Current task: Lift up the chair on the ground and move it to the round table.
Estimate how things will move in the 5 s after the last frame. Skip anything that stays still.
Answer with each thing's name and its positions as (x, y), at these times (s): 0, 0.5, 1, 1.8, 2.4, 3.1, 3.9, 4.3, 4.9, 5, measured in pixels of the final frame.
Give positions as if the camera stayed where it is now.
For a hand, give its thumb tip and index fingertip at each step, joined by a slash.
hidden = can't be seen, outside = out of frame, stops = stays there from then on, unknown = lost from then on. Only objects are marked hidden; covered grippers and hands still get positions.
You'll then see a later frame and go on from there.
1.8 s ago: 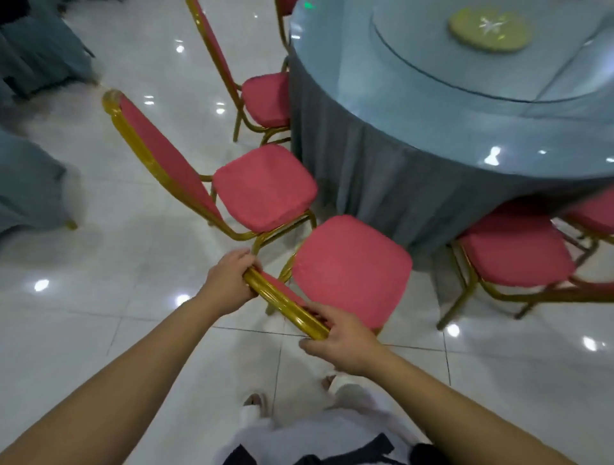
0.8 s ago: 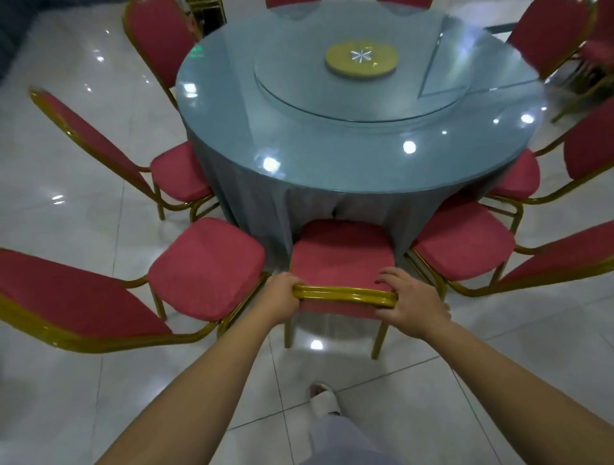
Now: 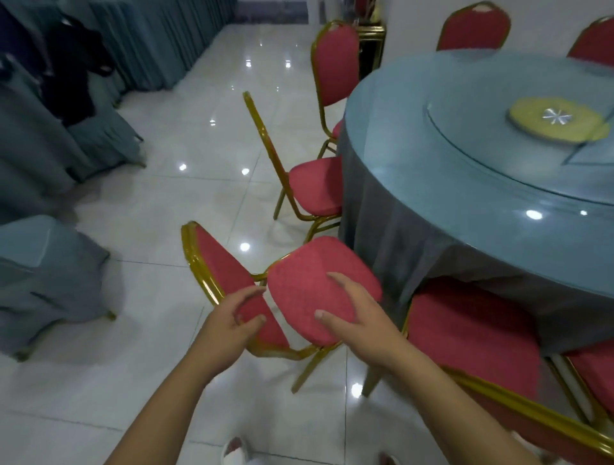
red padded chair with gold frame: (302, 182) (302, 182) (302, 182) (304, 169) (313, 178) (310, 168) stops
left hand: (264, 313)/(269, 288) (149, 249)/(155, 225) (129, 157)/(138, 142) (199, 84)/(213, 76) (246, 101)/(248, 103) (257, 55)/(268, 55) (317, 29)/(331, 13) (338, 30)/(351, 27) (337, 28)/(336, 29) (335, 26)/(334, 27)
right hand: (318, 311)/(327, 269) (192, 232)/(214, 214) (194, 136)/(207, 128) (236, 106)/(261, 102) (258, 124)/(257, 122) (261, 53)/(270, 52) (307, 28)/(323, 35) (322, 40)/(329, 39) (311, 32)/(320, 28) (308, 28)/(317, 17)

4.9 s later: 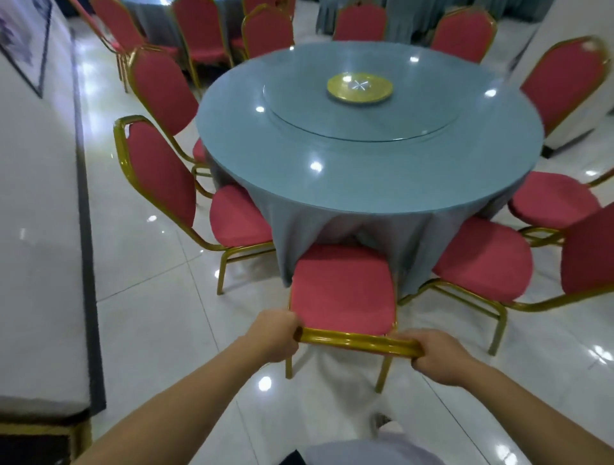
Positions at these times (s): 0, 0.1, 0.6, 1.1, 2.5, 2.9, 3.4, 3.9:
red padded chair with gold frame: (343, 305) (334, 320) (315, 316) (322, 289) (311, 288) stops
red padded chair with gold frame: (206, 206) (206, 206) (206, 206) (206, 206) (197, 198) (159, 218) (114, 229) (158, 194)
left hand: (294, 337)/(295, 340) (274, 362)/(277, 365) (233, 342)/(243, 341) (241, 311)/(258, 286) (123, 133)/(124, 134) (53, 181)/(58, 180) outside (62, 140)/(52, 133)
right hand: (415, 359)/(381, 343) (401, 390)/(365, 373) (339, 384)/(314, 362) (303, 334)/(309, 310) (129, 211)/(137, 209) (51, 219)/(86, 199) outside/(17, 205) (74, 183)/(87, 170)

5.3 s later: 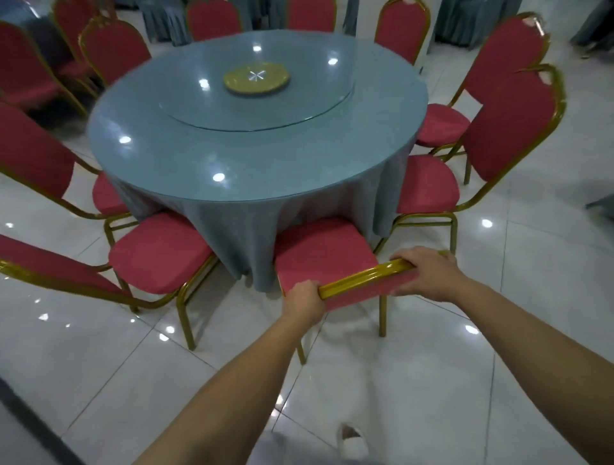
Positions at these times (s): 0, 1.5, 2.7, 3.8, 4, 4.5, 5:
red padded chair with gold frame: (451, 173) (451, 173) (445, 171) (461, 217) (449, 216) (418, 197) (423, 196)
red padded chair with gold frame: (334, 268) (310, 265) hidden (356, 248) stops
left hand: (316, 303)/(321, 303) (345, 269)/(332, 272) (581, 108)/(543, 109) (602, 203)/(590, 191) (577, 202)/(562, 192) (516, 176)/(519, 165) (558, 99)/(522, 106)
right hand: (386, 292)/(390, 266) (395, 268)/(393, 243) outside (607, 151)/(602, 147) (589, 152)/(583, 148) (533, 130)/(531, 127) (557, 113)/(535, 109)

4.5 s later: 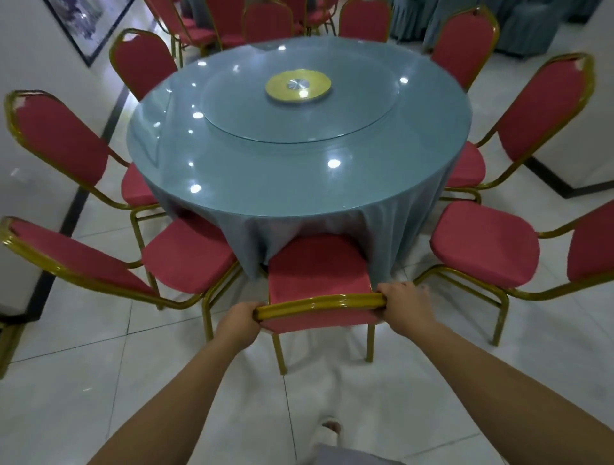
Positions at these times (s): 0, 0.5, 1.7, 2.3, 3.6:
red padded chair with gold frame: (513, 247) (513, 247) (544, 242) (534, 258) (446, 219)
left hand: (254, 324)/(271, 318) (376, 287)/(355, 263) outside outside (545, 214)/(539, 203)
right hand: (374, 309)/(378, 304) (429, 319)/(431, 292) outside outside (579, 175)/(571, 175)

